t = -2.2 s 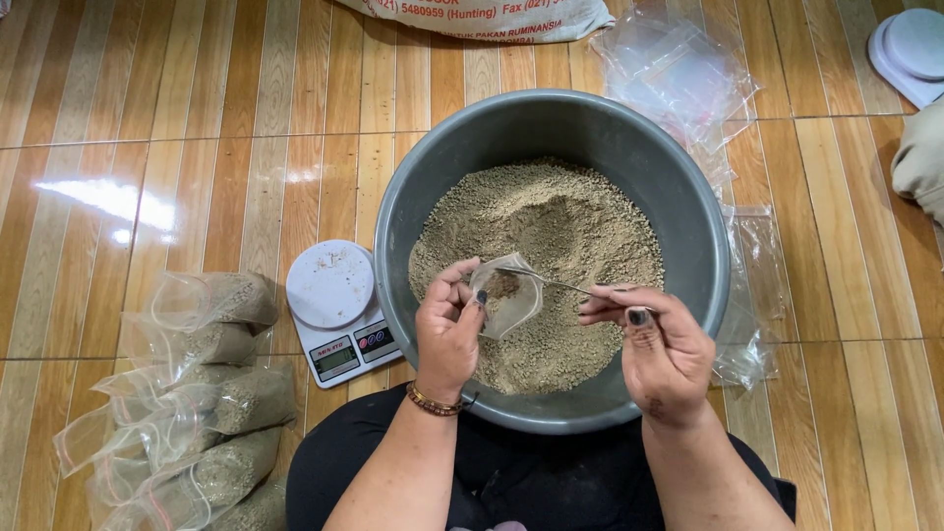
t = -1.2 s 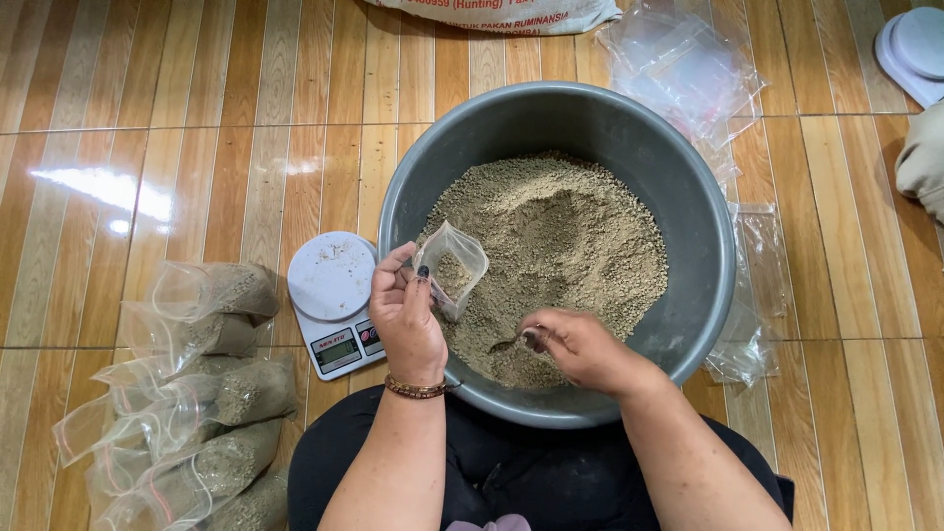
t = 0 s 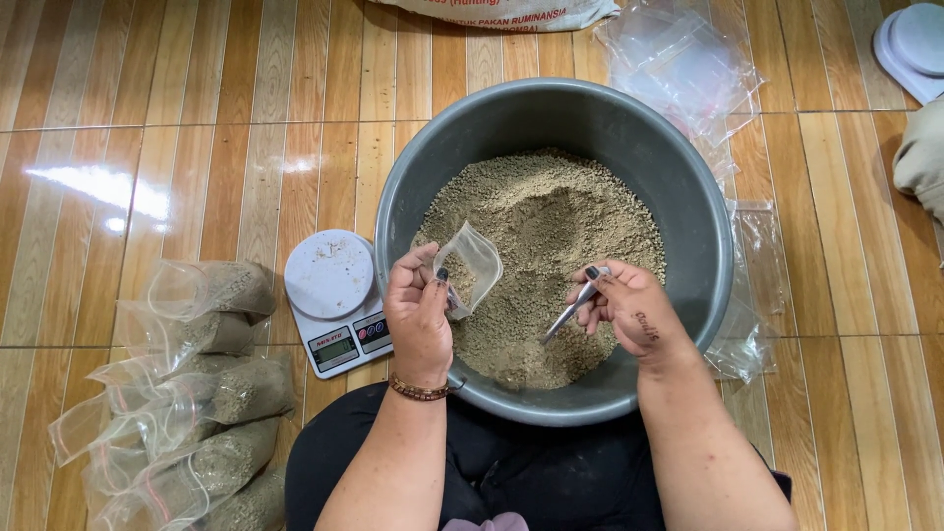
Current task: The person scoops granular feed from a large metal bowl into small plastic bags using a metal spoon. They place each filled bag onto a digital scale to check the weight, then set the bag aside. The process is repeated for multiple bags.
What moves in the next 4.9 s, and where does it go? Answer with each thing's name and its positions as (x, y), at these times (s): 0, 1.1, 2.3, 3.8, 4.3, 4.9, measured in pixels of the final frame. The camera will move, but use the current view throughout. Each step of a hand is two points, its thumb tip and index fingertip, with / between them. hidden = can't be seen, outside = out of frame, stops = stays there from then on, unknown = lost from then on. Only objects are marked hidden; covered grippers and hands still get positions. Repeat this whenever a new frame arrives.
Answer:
small clear plastic bag: (466, 270) (503, 290) (511, 293) (484, 287) (482, 287) (495, 287)
metal spoon: (566, 314) (616, 253) (577, 317) (584, 275) (574, 319) (592, 309)
left hand: (447, 281)/(435, 248) (473, 287)/(466, 251) (485, 287)/(480, 254) (449, 275)/(440, 249) (447, 275)/(437, 247) (464, 278)/(456, 252)
right hand: (589, 271)/(577, 278) (687, 268)/(664, 261) (594, 275)/(579, 286) (618, 268)/(597, 266) (577, 295)/(566, 310) (617, 260)/(602, 267)

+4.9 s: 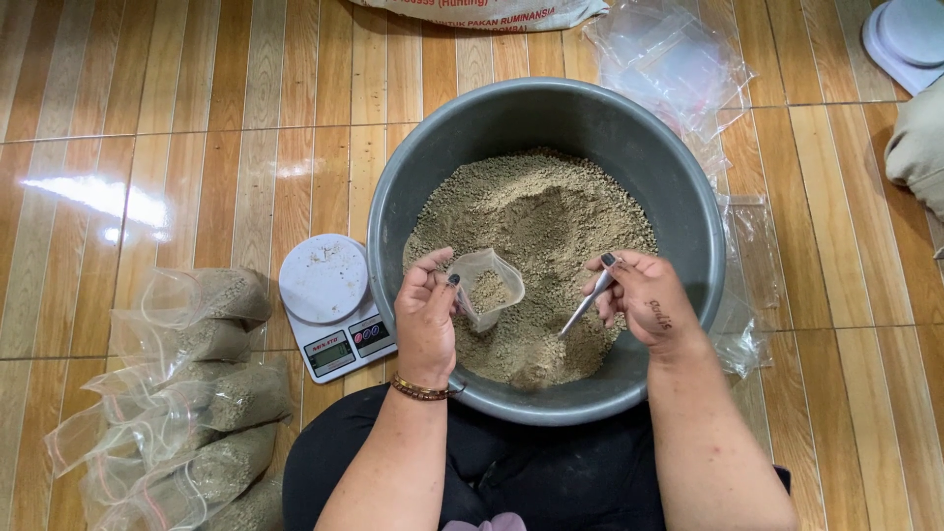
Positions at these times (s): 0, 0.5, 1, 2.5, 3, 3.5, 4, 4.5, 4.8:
small clear plastic bag: (485, 288) (493, 304) (514, 308) (499, 309) (496, 350) (455, 358) (468, 279) (518, 230) (518, 230)
metal spoon: (583, 307) (607, 289) (636, 254) (591, 296) (623, 282) (556, 282) (582, 273) (585, 256) (579, 247)
left hand: (454, 279)/(446, 253) (488, 302)/(489, 260) (496, 295)/(500, 267) (485, 279)/(476, 250) (495, 284)/(495, 264) (441, 266)/(436, 240) (451, 275)/(440, 254) (500, 335)/(501, 314) (548, 400)/(559, 383)
right hand: (607, 258)/(592, 265) (697, 244)/(671, 240) (735, 268)/(704, 261) (611, 253)/(600, 263) (695, 236)/(671, 235) (585, 309)/(568, 300) (619, 281)/(601, 272) (611, 263)/(599, 252) (613, 255)/(601, 244)

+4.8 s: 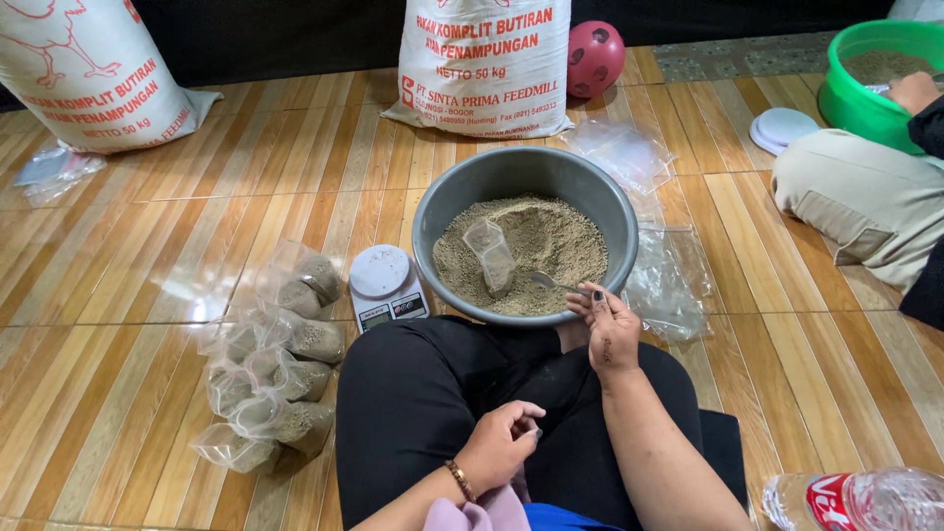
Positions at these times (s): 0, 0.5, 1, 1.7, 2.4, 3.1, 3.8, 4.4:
small clear plastic bag: (491, 255) (491, 255) (491, 255) (510, 340) (506, 329) (519, 333) (519, 328) (531, 328)
metal spoon: (563, 286) (553, 320) (557, 336) (548, 353) (562, 326) (594, 284) (558, 344) (573, 327)
left hand: (534, 433)/(545, 417) (576, 468)/(584, 457) (456, 327)/(455, 322) (475, 327)/(477, 337) (472, 314)/(477, 322) (466, 315)/(471, 328) (467, 318)/(472, 329) (482, 323)/(483, 333)
right hand: (594, 294)/(584, 284) (590, 311)/(580, 304) (573, 303)/(565, 305) (555, 328)/(543, 339) (601, 278)/(584, 283) (663, 288)/(636, 282) (559, 330)/(552, 344) (599, 288)/(584, 295)

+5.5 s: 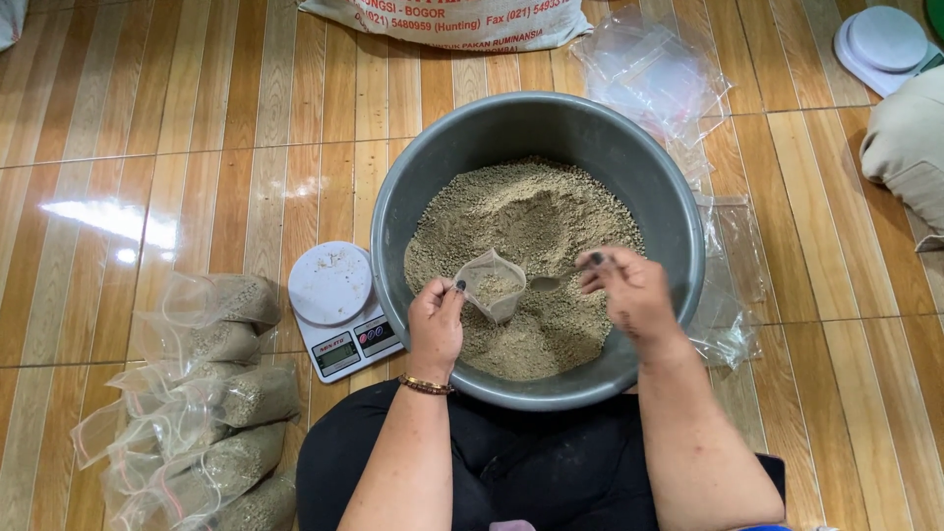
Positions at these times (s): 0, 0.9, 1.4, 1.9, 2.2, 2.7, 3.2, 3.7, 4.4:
metal spoon: (565, 274) (549, 308) (577, 275) (523, 289) (551, 271) (540, 313) (551, 310) (570, 294) (590, 249)
left hand: (459, 289)/(466, 297) (461, 291)/(465, 297) (480, 294)/(482, 304) (485, 299)/(490, 308) (476, 293)/(479, 304) (469, 290)/(474, 301) stops
right hand: (601, 259)/(584, 258) (571, 268)/(558, 278) (652, 241)/(627, 239) (539, 300)/(523, 295) (589, 287)/(574, 282) (541, 305)/(532, 311) (562, 276)/(551, 287) (621, 245)/(603, 249) (677, 255)/(650, 252)

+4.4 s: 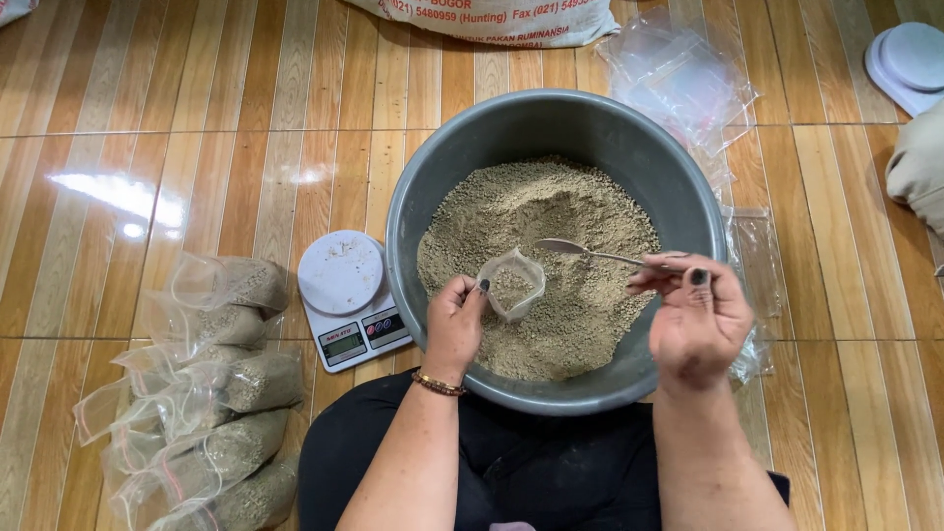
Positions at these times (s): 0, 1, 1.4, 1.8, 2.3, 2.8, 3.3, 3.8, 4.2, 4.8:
metal spoon: (609, 257) (555, 329) (549, 325) (565, 319) (588, 300) (617, 257) (558, 312) (559, 316) (570, 315) (593, 262)
right hand: (701, 269)/(672, 264) (560, 308)/(555, 317) (552, 317)/(544, 326) (585, 280)/(575, 293) (651, 257)/(633, 262) (706, 275)/(673, 271) (566, 313)/(562, 317) (574, 281)/(565, 294) (619, 266)/(604, 276) (673, 276)/(645, 275)

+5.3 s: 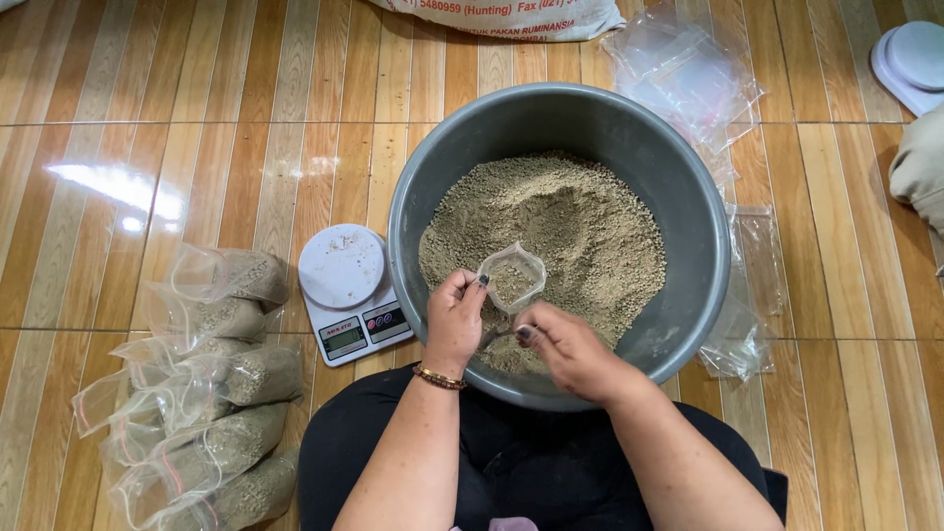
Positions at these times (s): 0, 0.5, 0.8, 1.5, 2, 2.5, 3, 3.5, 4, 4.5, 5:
metal spoon: (507, 333) (554, 331) (568, 306) (571, 318) (601, 296) (620, 256) (577, 308) (568, 314) (585, 313) (582, 285) (612, 274)
right hand: (521, 329)/(517, 335) (560, 327)/(560, 331) (580, 294)/(571, 302) (590, 275)/(580, 291) (672, 250)/(652, 257) (717, 267)/(683, 265) (583, 311)/(584, 318) (584, 280)/(574, 292) (636, 260)/(619, 271) (602, 297)/(590, 290) (676, 283)/(647, 277)

